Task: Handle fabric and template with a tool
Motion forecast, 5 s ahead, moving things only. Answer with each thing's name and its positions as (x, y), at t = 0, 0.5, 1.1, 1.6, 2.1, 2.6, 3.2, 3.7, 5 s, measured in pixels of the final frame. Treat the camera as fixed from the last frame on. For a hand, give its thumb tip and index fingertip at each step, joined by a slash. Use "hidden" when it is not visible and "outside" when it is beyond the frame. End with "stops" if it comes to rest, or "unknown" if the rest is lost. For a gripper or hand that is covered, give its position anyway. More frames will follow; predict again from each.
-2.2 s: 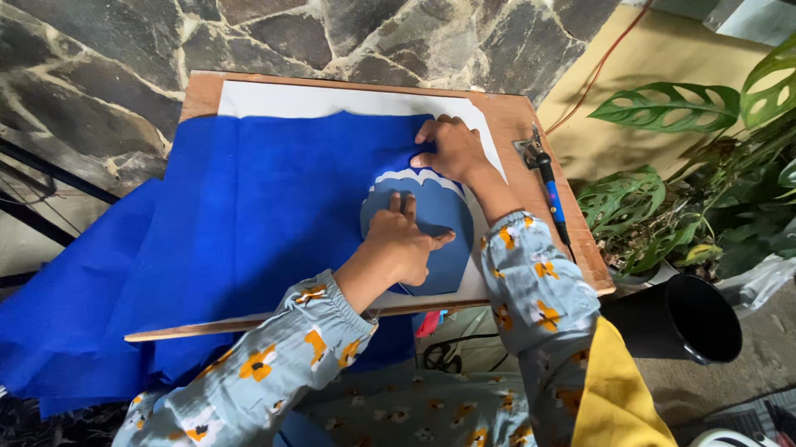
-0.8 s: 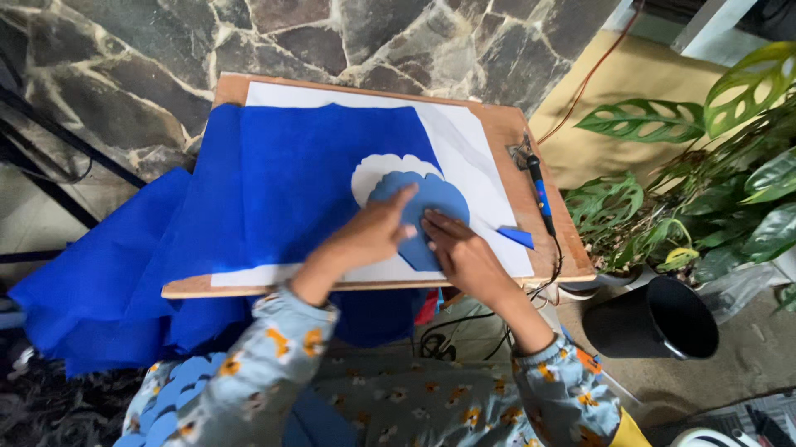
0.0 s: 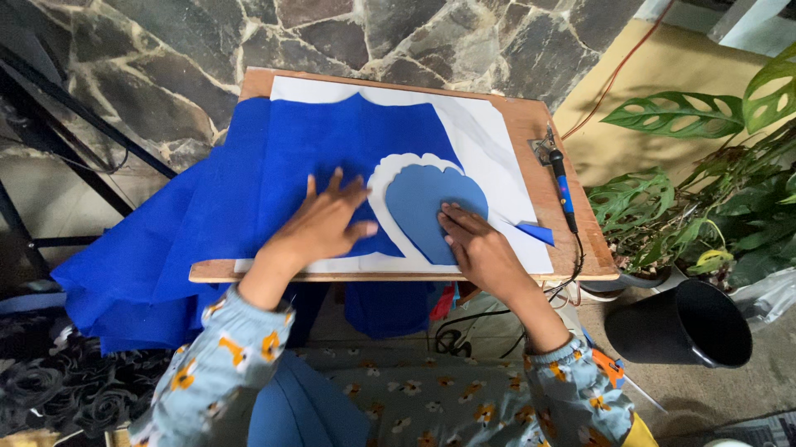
light blue scalloped petal template: (435, 211) (438, 210) (439, 208) (448, 226) (465, 289) (474, 324) (501, 347) (509, 362) (535, 442)
royal blue fabric petal cutout: hidden hidden hidden hidden (418, 299) (408, 304) (442, 343) hidden (467, 327)
left hand: (373, 228)/(371, 194) (422, 159)/(421, 151) (412, 155)/(416, 107) (405, 306)/(418, 323) (403, 256)/(455, 248) (426, 307)/(442, 277) (438, 341)/(462, 325) (440, 353)/(460, 312) (425, 318)/(448, 303)
right hand: (447, 237)/(438, 219) (449, 235)/(439, 216) (450, 240)/(442, 215) (476, 281)/(447, 241) (510, 320)/(478, 308) (521, 348)/(567, 305) (541, 355)/(553, 339) (560, 360)/(549, 337) (576, 438)/(568, 408)

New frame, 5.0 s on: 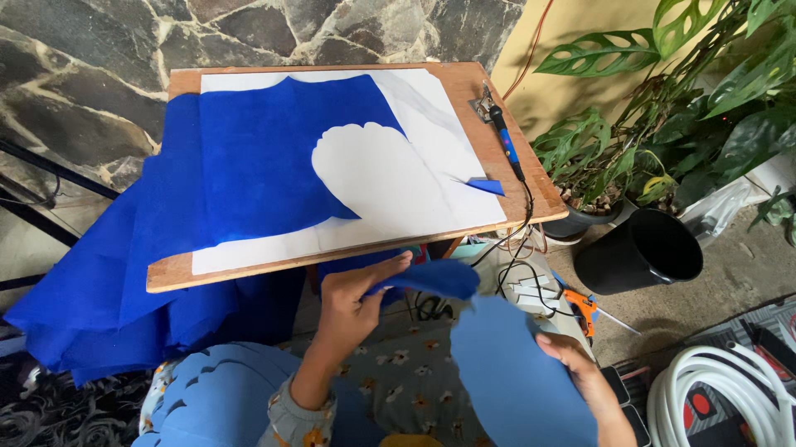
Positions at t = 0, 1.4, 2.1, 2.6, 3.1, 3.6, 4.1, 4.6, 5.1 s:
light blue scalloped petal template: (516, 379) (534, 356) (493, 287) (487, 287) (478, 280) (544, 273) (662, 310) (598, 301) (579, 309)
royal blue fabric petal cutout: (425, 278) (421, 266) (431, 271) (353, 312) outside (246, 391) (532, 391) (525, 394) (525, 394)
left hand: (386, 279)/(403, 259) (383, 260)/(395, 257) (417, 302)/(429, 292) (293, 354)/(316, 345) outside (182, 438)/(198, 445) (496, 352)/(496, 342) (384, 301)/(391, 290) (328, 198)/(311, 162)
right hand: (551, 366)/(541, 342) (560, 337)/(528, 321) (538, 300)/(523, 298) (525, 296)/(538, 323) (514, 278)/(508, 270) (576, 295)/(593, 299) (700, 330)/(693, 355) (637, 316)/(628, 306) (620, 310)/(609, 307)

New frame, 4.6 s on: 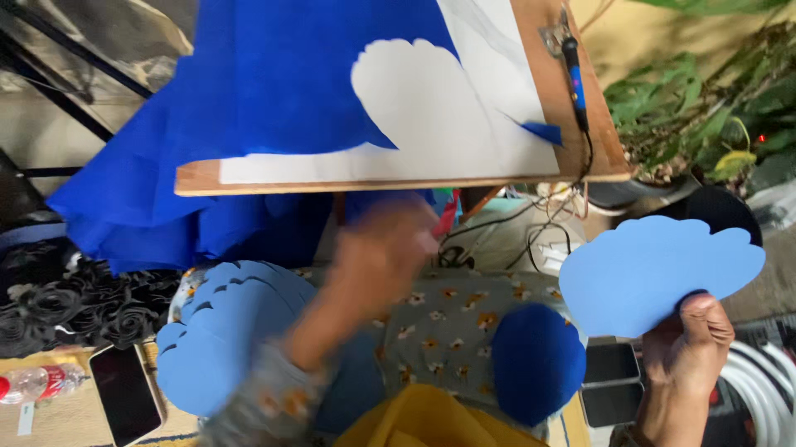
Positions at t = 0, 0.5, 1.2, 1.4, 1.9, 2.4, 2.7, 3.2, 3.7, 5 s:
large royal blue fabric sheet: (280, 81) (290, 62) (340, 64) (340, 64) (340, 64) (340, 64) (318, 59) (311, 71) (289, 82) (302, 69)
light blue scalloped petal template: (653, 273) (625, 279) (636, 322) (668, 341) (763, 403) (706, 370) (669, 318) (594, 230) (422, 84) (414, 109)
small blue fabric scrap: (542, 132) (542, 132) (542, 132) (559, 133) (602, 251) (570, 255) (555, 257) hidden hidden hidden
left hand: (424, 236)/(431, 226) (373, 120)/(358, 78) (531, 146)/(554, 111) (527, 129)/(532, 136) (584, 245)/(583, 249) (610, 280)/(622, 258) (402, 117)/(396, 67) (414, 143)/(412, 101) (345, 101)/(353, 59) (413, 148)/(423, 115)
right hand: (696, 296)/(687, 284) (674, 286)/(661, 282) (683, 337)/(682, 354) (722, 361)/(716, 368) outside (745, 395)/(733, 381) (697, 333)/(696, 344) (663, 232)/(646, 254) (480, 69)/(488, 61) (499, 119)/(489, 110)

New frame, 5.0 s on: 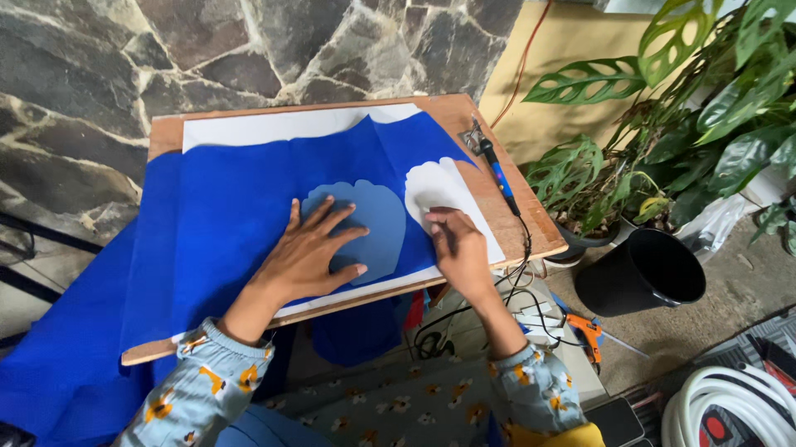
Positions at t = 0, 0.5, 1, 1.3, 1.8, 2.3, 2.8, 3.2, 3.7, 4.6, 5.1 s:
left hand: (361, 267)/(365, 233) (362, 270)/(368, 233) (357, 272)/(366, 235) (355, 274)/(364, 237) (354, 276)/(363, 238) (352, 276)/(363, 239) (352, 277)/(363, 239) (354, 278)/(366, 241) (356, 278)/(376, 230) (356, 281)/(385, 226) (356, 280)/(383, 228)
right hand: (435, 226)/(424, 220) (419, 243)/(413, 227) (418, 270)/(385, 265) (415, 276)/(383, 269) (416, 276)/(383, 271) (417, 276)/(382, 272) (418, 277)/(383, 273) (417, 276)/(382, 273) (415, 276)/(382, 271) (517, 177)/(514, 176) (492, 166)/(492, 164)

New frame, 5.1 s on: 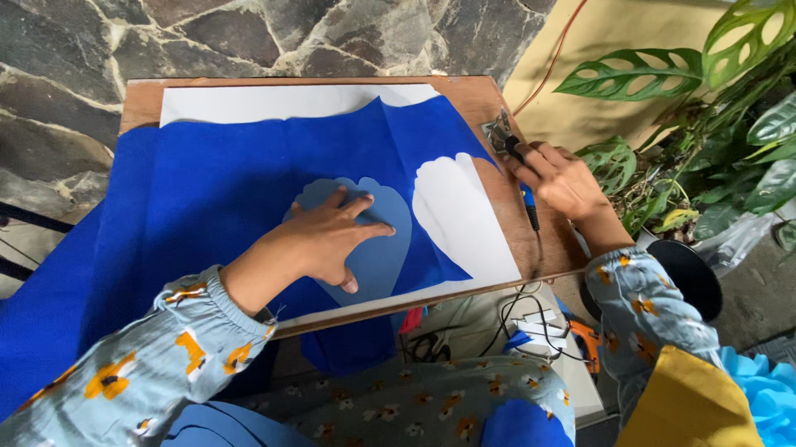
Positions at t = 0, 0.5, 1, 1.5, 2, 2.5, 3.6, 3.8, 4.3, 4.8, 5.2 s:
blue and black soldering iron: (521, 174) (603, 260) (485, 245) (477, 231) (473, 232) (468, 239) (460, 259) (460, 262) (456, 272) (452, 280) (447, 287)
left hand: (350, 293)/(385, 233) (351, 295)/(385, 244) (362, 292)/(389, 244) (361, 290)/(389, 245) (357, 294)/(386, 243) (352, 298)/(387, 247) stops
right hand: (515, 170)/(516, 166) (570, 237)/(579, 219) (458, 236)/(466, 229) (454, 226)/(461, 221) (447, 225)/(452, 221) (440, 230)/(445, 224) (435, 249)/(443, 246) (434, 255)/(443, 249) (428, 262)/(438, 258) (427, 268)/(435, 265) (422, 275)/(431, 271)

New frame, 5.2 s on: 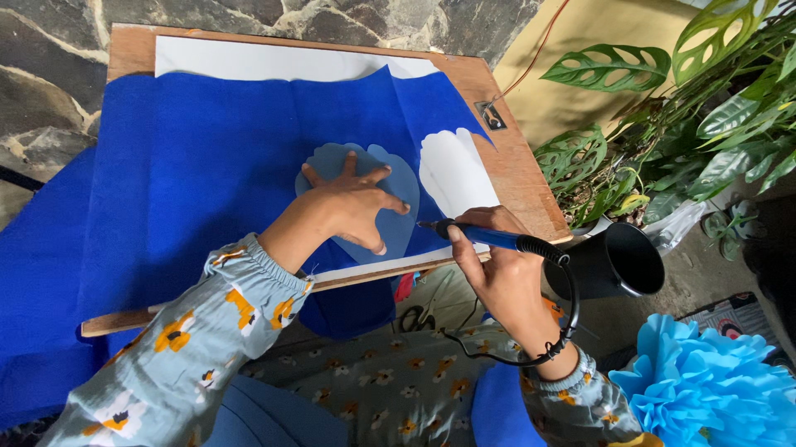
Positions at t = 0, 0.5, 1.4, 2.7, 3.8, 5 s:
blue and black soldering iron: (483, 235) (480, 241) (478, 258) (477, 276) (516, 272) (542, 227)
right hand: (453, 227)/(460, 224) (452, 235)/(458, 233) (446, 250)/(452, 247) (441, 266)/(448, 260) (470, 263)/(478, 257) (521, 231)/(526, 205)

